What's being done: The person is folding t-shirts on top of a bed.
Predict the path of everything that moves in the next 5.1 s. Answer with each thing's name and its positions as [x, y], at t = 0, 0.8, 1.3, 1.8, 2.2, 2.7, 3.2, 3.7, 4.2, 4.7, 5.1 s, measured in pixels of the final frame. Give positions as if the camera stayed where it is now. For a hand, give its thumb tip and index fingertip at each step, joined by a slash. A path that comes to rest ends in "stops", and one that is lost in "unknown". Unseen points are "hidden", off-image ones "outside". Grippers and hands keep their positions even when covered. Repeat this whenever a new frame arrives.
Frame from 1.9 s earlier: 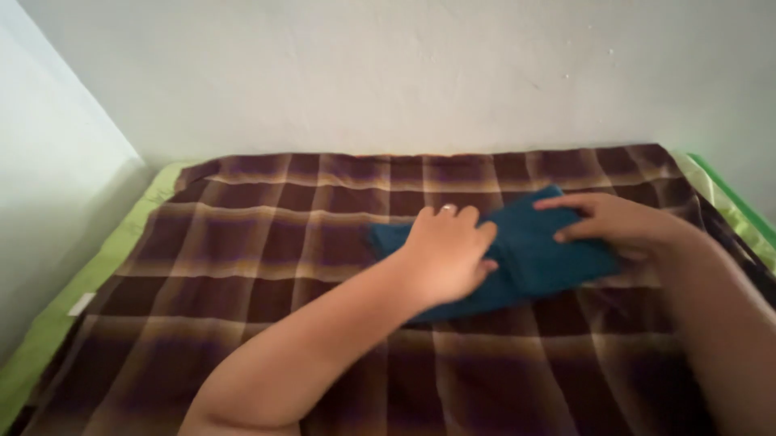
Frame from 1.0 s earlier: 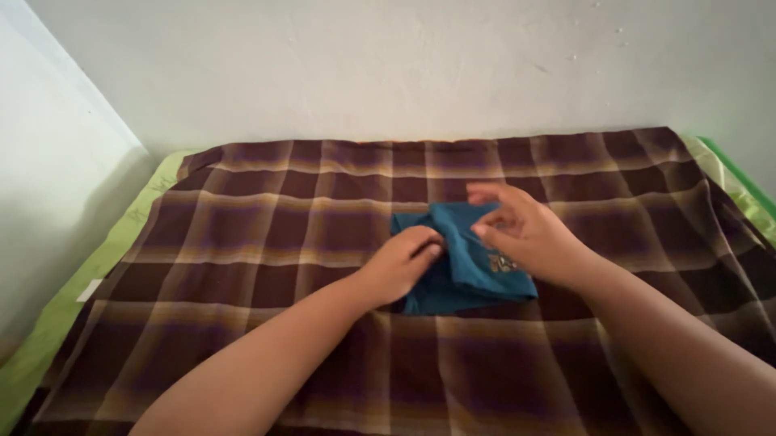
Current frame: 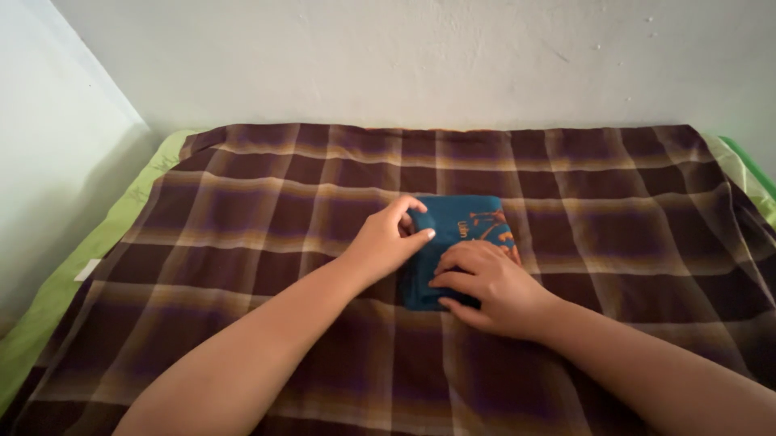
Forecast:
teal printed t-shirt: [458, 240] [468, 248] [488, 213] [467, 258] [472, 253] [472, 249] [345, 178] [301, 158] stops
left hand: [431, 234]/[423, 215] [435, 243]/[433, 225] [456, 224]/[473, 228] [448, 229]/[458, 228] [450, 230]/[457, 226] [425, 221]/[411, 199] [306, 154]/[307, 145] [262, 140]/[248, 128] [275, 145]/[257, 127] [271, 144]/[256, 126] [269, 145]/[252, 133]
right hand: [447, 302]/[439, 286] [495, 238]/[503, 239] [507, 216]/[511, 196] [499, 261]/[491, 242] [506, 209]/[494, 207] [504, 218]/[494, 209] [390, 161]/[386, 155] [332, 152]/[339, 119] [337, 154]/[336, 141] [340, 158]/[338, 144] [342, 151]/[336, 139]

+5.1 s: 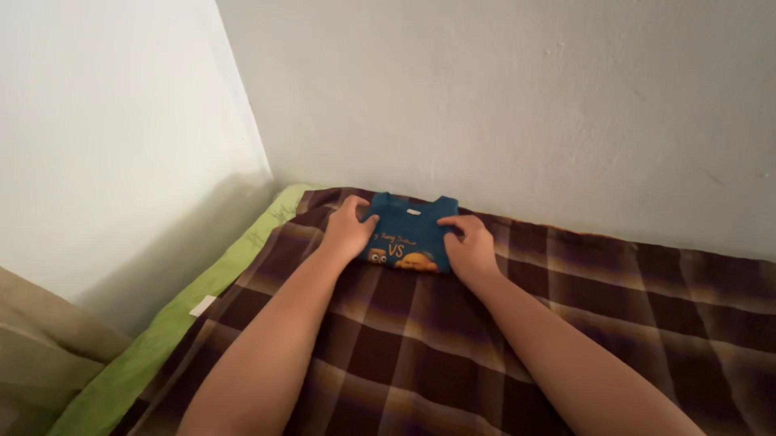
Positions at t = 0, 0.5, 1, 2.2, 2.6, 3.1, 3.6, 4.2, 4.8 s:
left hand: [375, 217]/[363, 203] [373, 213]/[365, 199] [378, 218]/[371, 203] [292, 187]/[302, 204] [320, 199]/[296, 190] [345, 221]/[321, 198] [380, 232]/[359, 234] [382, 225]/[367, 201] [407, 243]/[380, 210]
right hand: [446, 236]/[441, 223] [442, 243]/[438, 229] [449, 237]/[442, 227] [411, 264]/[419, 231] [411, 265]/[418, 231] [412, 264]/[420, 229] [426, 247]/[442, 216] [421, 251]/[424, 225] [557, 324]/[565, 283]

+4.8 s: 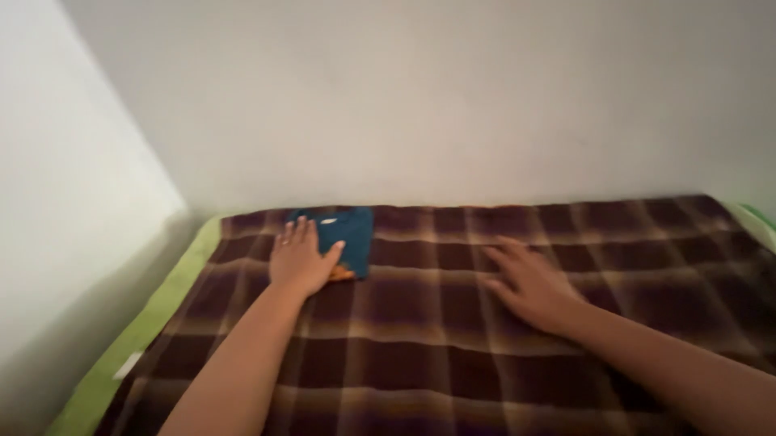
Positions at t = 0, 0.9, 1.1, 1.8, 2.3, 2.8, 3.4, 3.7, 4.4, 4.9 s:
maroon t-shirt: hidden outside outside outside hidden outside [571, 289] [548, 260] [578, 188] [536, 249]
left hand: [344, 242]/[312, 216] outside outside outside outside outside [528, 193]/[513, 185] [502, 156]/[487, 141] [377, 145]/[372, 153] [396, 148]/[378, 132]
right hand: [490, 283]/[491, 245] outside outside outside outside outside [594, 198]/[609, 200] [540, 282]/[544, 258] outside/[745, 128] [748, 187]/[744, 156]

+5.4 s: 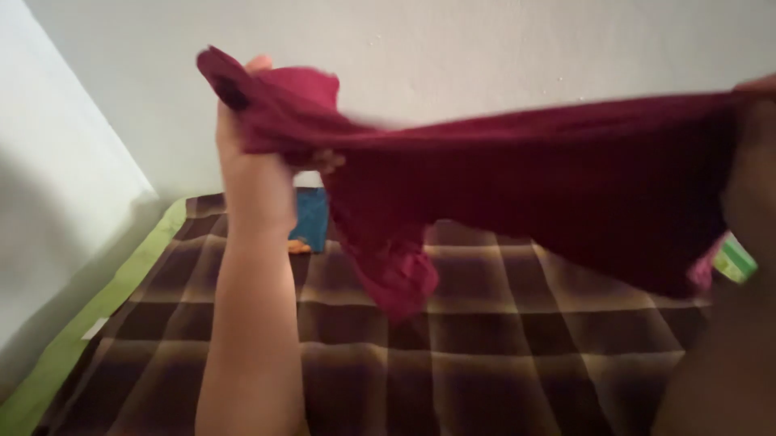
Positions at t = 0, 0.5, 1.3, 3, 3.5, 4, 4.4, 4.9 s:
maroon t-shirt: [485, 182] [480, 262] [458, 261] [500, 177] [496, 179] [454, 186] [459, 292] [456, 285]
left hand: [265, 101]/[266, 62] [288, 126]/[269, 100] [361, 337]/[369, 314] [233, 132]/[243, 93] [290, 46]/[311, 30] [234, 231]/[268, 196] [262, 413]/[297, 376] [265, 369]/[300, 351]
right hand: [733, 102]/[700, 107] [647, 150]/[644, 147] [592, 308]/[576, 284] unknown

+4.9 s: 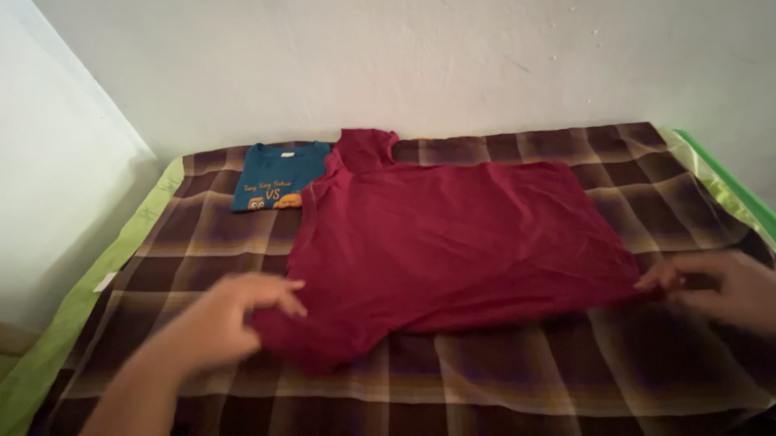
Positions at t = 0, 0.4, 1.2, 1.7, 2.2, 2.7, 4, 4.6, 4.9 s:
maroon t-shirt: [455, 242] [447, 217] [446, 217] [448, 210] [462, 261] [460, 260] [457, 254] stops
left hand: [251, 330]/[287, 313] [289, 209]/[300, 212] [300, 258]/[305, 209] [276, 228]/[287, 184] [299, 329]/[315, 265] [310, 324]/[321, 303] [380, 320]/[373, 259] [364, 235]/[359, 217] [360, 230]/[359, 224]
right hand: [669, 289]/[664, 282] [608, 228]/[602, 213] [610, 252]/[604, 243] [673, 232]/[660, 225] [650, 307]/[644, 299] [604, 277]/[596, 254] [584, 289]/[563, 251] [551, 250]/[544, 222] [528, 206]/[524, 190]

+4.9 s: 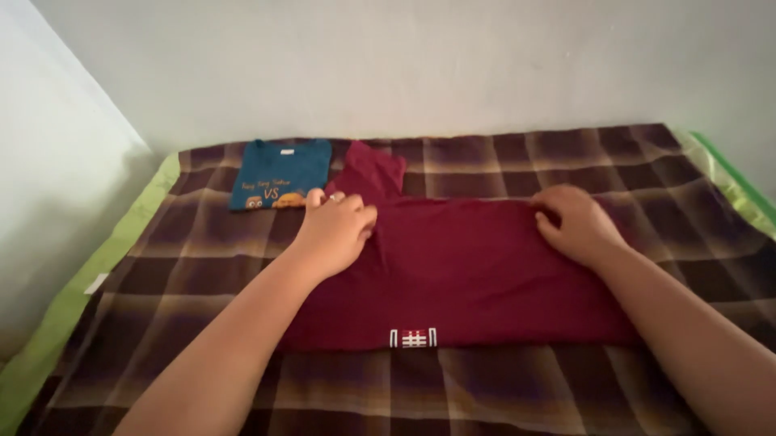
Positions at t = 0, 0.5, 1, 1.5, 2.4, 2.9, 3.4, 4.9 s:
maroon t-shirt: [463, 269] [475, 273] [466, 272] [473, 288] [475, 293] [472, 289] [482, 273] [481, 263]
left hand: [367, 238]/[366, 232] [401, 212]/[424, 196] [355, 164]/[359, 162] [320, 312]/[333, 298] [314, 230]/[301, 236] [298, 216]/[302, 220] [312, 221]/[322, 202] [323, 208]/[314, 202]
right hand: [539, 216]/[535, 199] [561, 213]/[550, 196] [585, 217]/[581, 203] [614, 237]/[613, 230] [615, 235]/[611, 220] [619, 225]/[625, 222] [621, 223]/[621, 218] [617, 217]/[623, 215]

